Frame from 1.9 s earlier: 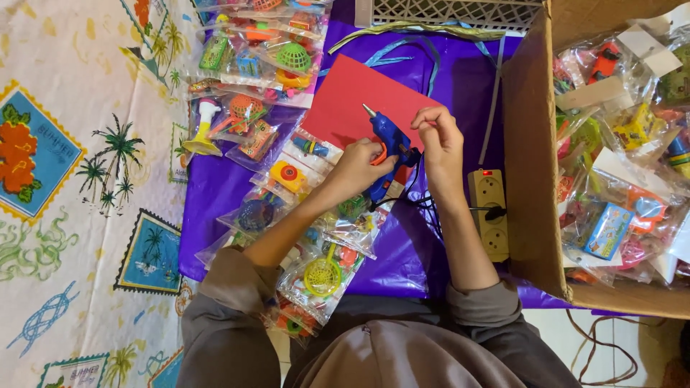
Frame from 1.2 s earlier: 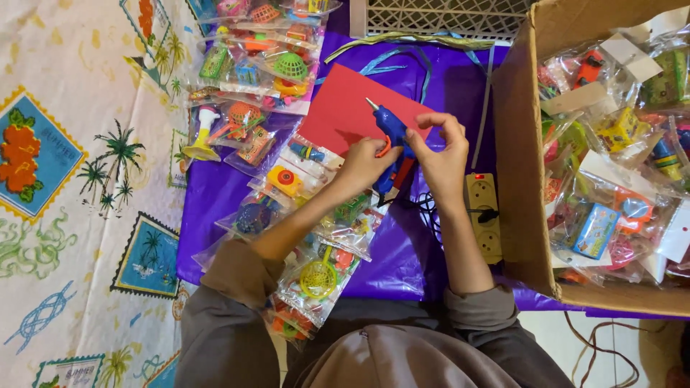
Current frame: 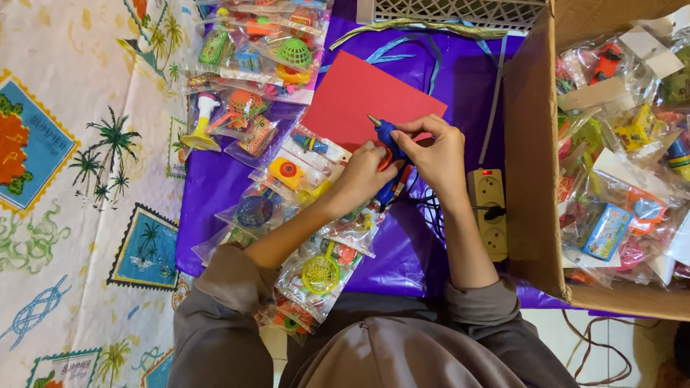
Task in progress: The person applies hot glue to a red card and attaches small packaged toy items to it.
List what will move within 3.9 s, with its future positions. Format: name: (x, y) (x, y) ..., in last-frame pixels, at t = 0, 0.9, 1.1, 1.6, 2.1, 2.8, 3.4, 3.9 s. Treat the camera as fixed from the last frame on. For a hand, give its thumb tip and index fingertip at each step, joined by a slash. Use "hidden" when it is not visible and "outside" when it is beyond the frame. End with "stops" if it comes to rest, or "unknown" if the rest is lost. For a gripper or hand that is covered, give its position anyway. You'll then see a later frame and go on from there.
left hand: (401, 168)/(386, 166) (401, 165)/(382, 167) (402, 163)/(382, 169) (400, 147)/(387, 161) (394, 148)/(384, 149) (397, 152)/(395, 148) (375, 159)/(381, 171) (369, 166)/(364, 156)
right hand: (395, 136)/(399, 124) (396, 134)/(394, 130) (401, 131)/(399, 129) (423, 133)/(414, 129) (413, 139)/(408, 134) (394, 155)/(394, 155) (379, 160)/(382, 158) (370, 159)/(365, 158)

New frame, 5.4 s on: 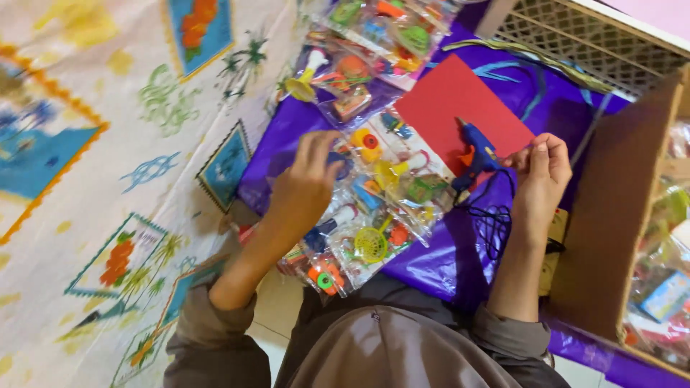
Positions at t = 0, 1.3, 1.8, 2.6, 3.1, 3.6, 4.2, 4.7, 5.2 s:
blue hot glue gun: (480, 151) (514, 134) (544, 117) (480, 138) (493, 157) (496, 168) (496, 168) (500, 164) (553, 153)
red card with attached toy packets: (447, 119) (443, 123) (438, 134) stops
left hand: (338, 165)/(336, 147) (396, 190)/(399, 164) (381, 197)/(386, 171) (393, 203)/(402, 179) (409, 215)/(415, 191) (431, 240)/(428, 207) (422, 203)/(417, 167) (420, 216)/(417, 187) (418, 223)/(418, 194)
right hand: (540, 143)/(532, 142) (517, 154)/(527, 155) (521, 146)/(554, 138) (494, 163)/(498, 130) (490, 188)/(513, 159) (433, 206)/(422, 181) (463, 205)/(454, 188) (502, 191)/(514, 167) (544, 192)/(538, 169)

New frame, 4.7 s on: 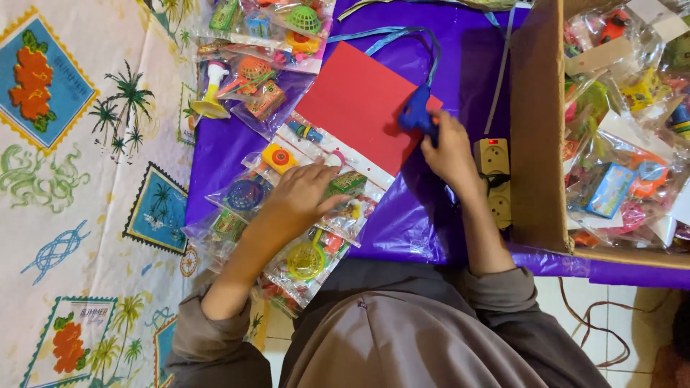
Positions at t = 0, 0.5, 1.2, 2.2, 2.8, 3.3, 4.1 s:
blue hot glue gun: (418, 113) (444, 88) (402, 102) stops
left hand: (343, 197)/(335, 168) (342, 205)/(335, 175) (341, 205)/(333, 175) (342, 205)/(337, 175) (343, 202)/(337, 176) (344, 210)/(338, 183) (436, 181)/(438, 149)
right hand: (429, 139)/(432, 112) (448, 130)/(437, 109) (416, 122)/(413, 99) (384, 143)/(378, 124) (370, 156)/(365, 135) (395, 172)/(394, 151) (443, 146)/(448, 121)

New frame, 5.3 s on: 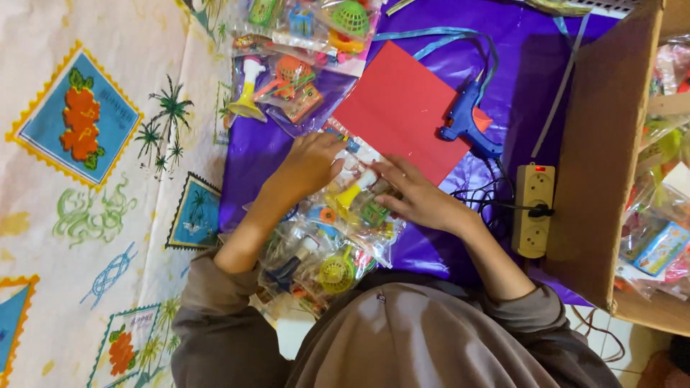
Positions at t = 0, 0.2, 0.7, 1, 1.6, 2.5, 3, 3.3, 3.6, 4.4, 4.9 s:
packet with orange basket and pink toy: hidden hidden hidden hidden hidden (641, 229) outside (559, 227) (443, 172) (304, 164) (386, 194)
left hand: (339, 162)/(341, 151) (340, 154)/(341, 148) (476, 180)/(489, 164) (572, 262)/(665, 206) (566, 236)/(659, 200) (581, 230)/(649, 204) (611, 233)/(635, 162) (481, 127)/(530, 146) (374, 171)/(391, 130) (263, 155)/(259, 149) (352, 170)/(350, 147)
right hand: (377, 202)/(374, 164) (409, 199)/(405, 162) (542, 262)/(568, 211) (681, 275)/outside (667, 230)/(664, 220) (676, 209)/(675, 205) outside outside/(689, 227) (535, 159)/(528, 153) (375, 200)/(387, 162) (401, 205)/(408, 175)

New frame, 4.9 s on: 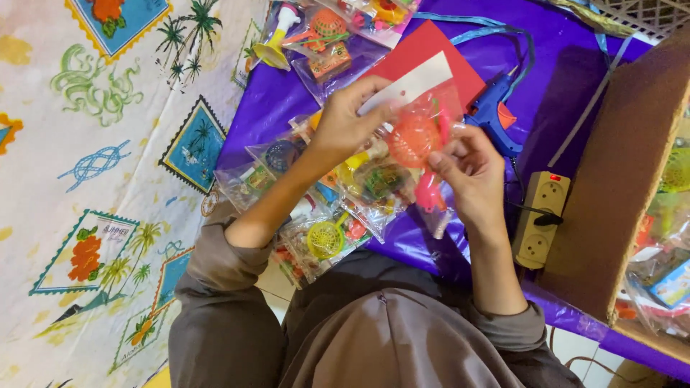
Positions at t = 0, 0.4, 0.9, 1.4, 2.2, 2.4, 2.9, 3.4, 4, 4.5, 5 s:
packet with orange basket and pink toy: (420, 140) (455, 129) (455, 132) (446, 137) (475, 143) (492, 144) (561, 194) outside (689, 169) stops
packet with blue toy box: (673, 285) (673, 285) (673, 285) (673, 285) (673, 285) (673, 285) (673, 285) (673, 285) outside outside (631, 170)
left hand: (396, 104)/(398, 83) (353, 131)/(361, 123) (359, 168)/(352, 157) (363, 140)/(367, 137) (355, 125)/(369, 117) (384, 123)/(386, 117) (500, 176)/(530, 149) (611, 243)/(665, 227) (688, 247)/outside outside outside/(689, 122)
right hand: (431, 156)/(444, 128) (465, 144)/(481, 131) (465, 145)/(481, 134) (456, 150)/(467, 138) (495, 153)/(529, 123) (512, 157)/(538, 125) (605, 238)/(637, 197) outside (681, 308)/outside outside (620, 228)/outside

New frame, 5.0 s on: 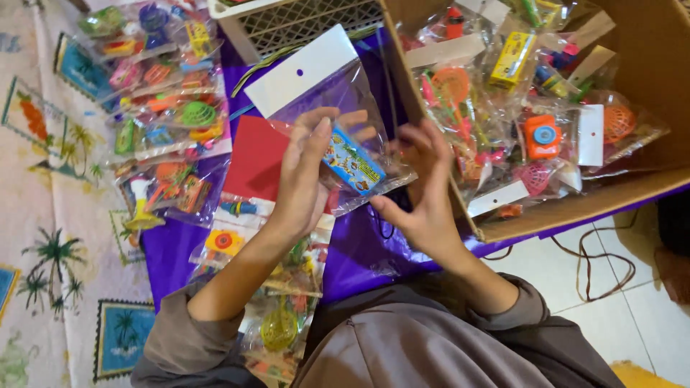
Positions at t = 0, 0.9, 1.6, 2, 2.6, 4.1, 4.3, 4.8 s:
blue hot glue gun: (319, 145) (319, 145) (319, 145) (319, 145) (319, 145) (314, 154) (302, 166) (272, 187)
red card with attached toy packets: (257, 162) (257, 162) (257, 162) (257, 162) (257, 162) (258, 191) (243, 205) (243, 205)
packet with blue toy box: (347, 156) (245, 198) (233, 208) (236, 204) (204, 211) (253, 229) (250, 235) hidden
left hand: (327, 125)/(336, 112) (204, 177)/(214, 166) (191, 188)/(202, 187) (197, 188)/(204, 189) (153, 188)/(167, 181) (252, 223)/(248, 205) (250, 228)/(247, 210) (186, 241)/(192, 222)
right hand: (367, 200)/(415, 127) (290, 219)/(297, 224) (274, 235)/(272, 221) (279, 224)/(276, 215) (283, 210)/(272, 191) (286, 176)/(290, 184) (272, 186)/(281, 195) (251, 204)/(264, 212)

